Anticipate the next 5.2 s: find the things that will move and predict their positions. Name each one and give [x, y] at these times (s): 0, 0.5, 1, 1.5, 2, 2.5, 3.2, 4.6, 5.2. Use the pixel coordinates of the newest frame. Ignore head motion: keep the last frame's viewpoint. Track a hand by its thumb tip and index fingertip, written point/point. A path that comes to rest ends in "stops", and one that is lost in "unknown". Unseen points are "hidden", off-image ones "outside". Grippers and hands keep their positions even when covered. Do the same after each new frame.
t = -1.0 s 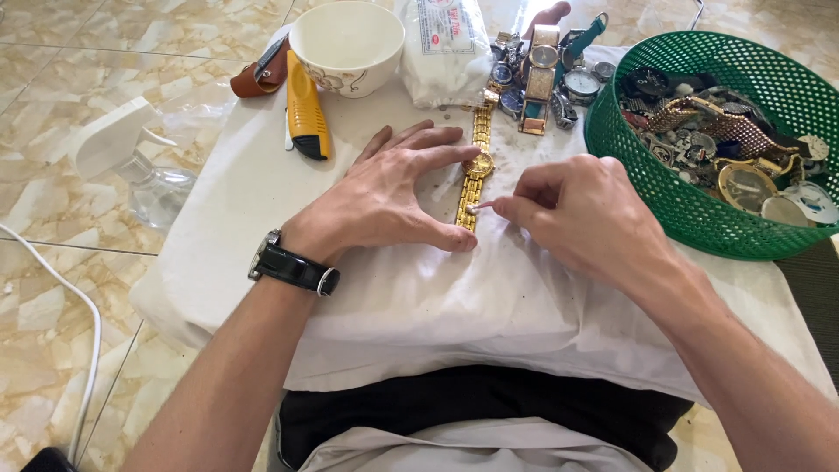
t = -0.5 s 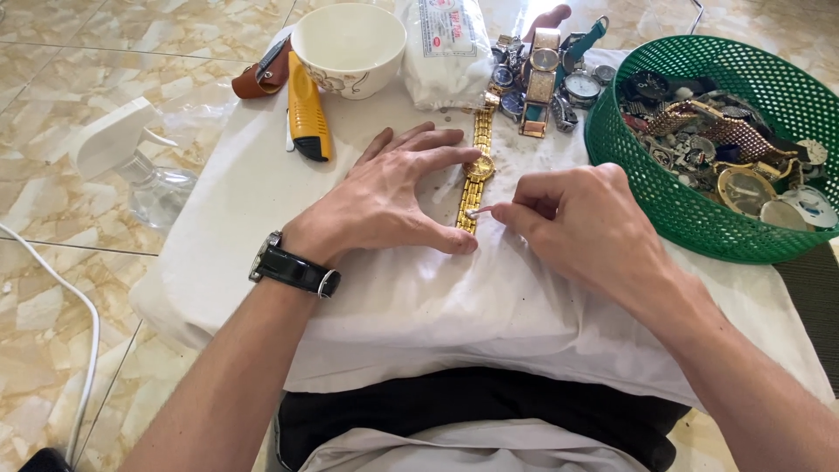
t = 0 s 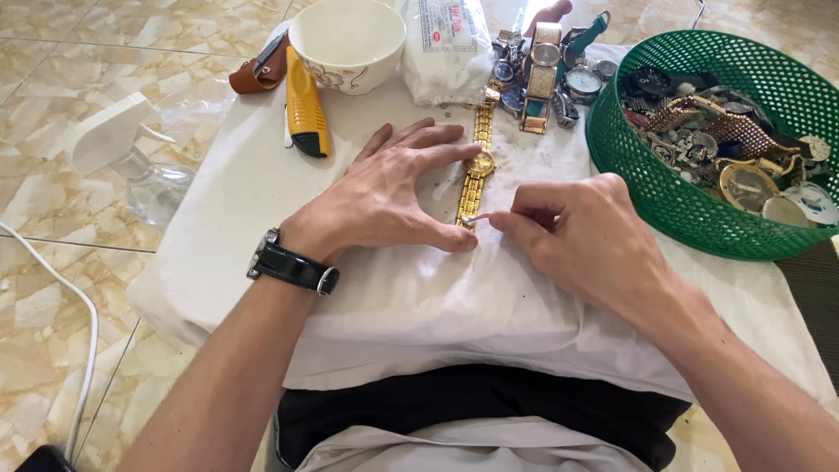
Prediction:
pink cotton swab: [480, 218] [477, 220] [475, 211] [474, 207] [478, 201] [477, 189] [477, 191] [488, 183] [490, 184]
right hand: [503, 219]/[506, 219] [502, 222]/[506, 220] [496, 212]/[496, 211] [498, 210]/[498, 209] [496, 202]/[495, 200] [497, 187]/[496, 192] [499, 187]/[498, 192] [509, 184]/[516, 184] [508, 183]/[519, 191]

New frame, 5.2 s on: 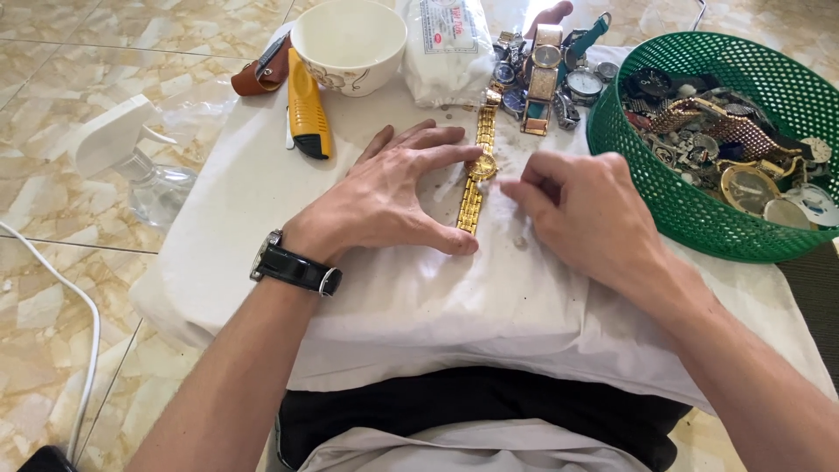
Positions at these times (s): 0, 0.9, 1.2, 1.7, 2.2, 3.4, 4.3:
pink cotton swab: [493, 185] [492, 187] [488, 194] [483, 220] [485, 213] [483, 201] [479, 183]
right hand: [510, 185]/[522, 192] [508, 193]/[520, 197] [505, 200]/[515, 206] [505, 228]/[514, 232] [503, 219]/[514, 222] [501, 205]/[507, 212] [497, 182]/[506, 187]

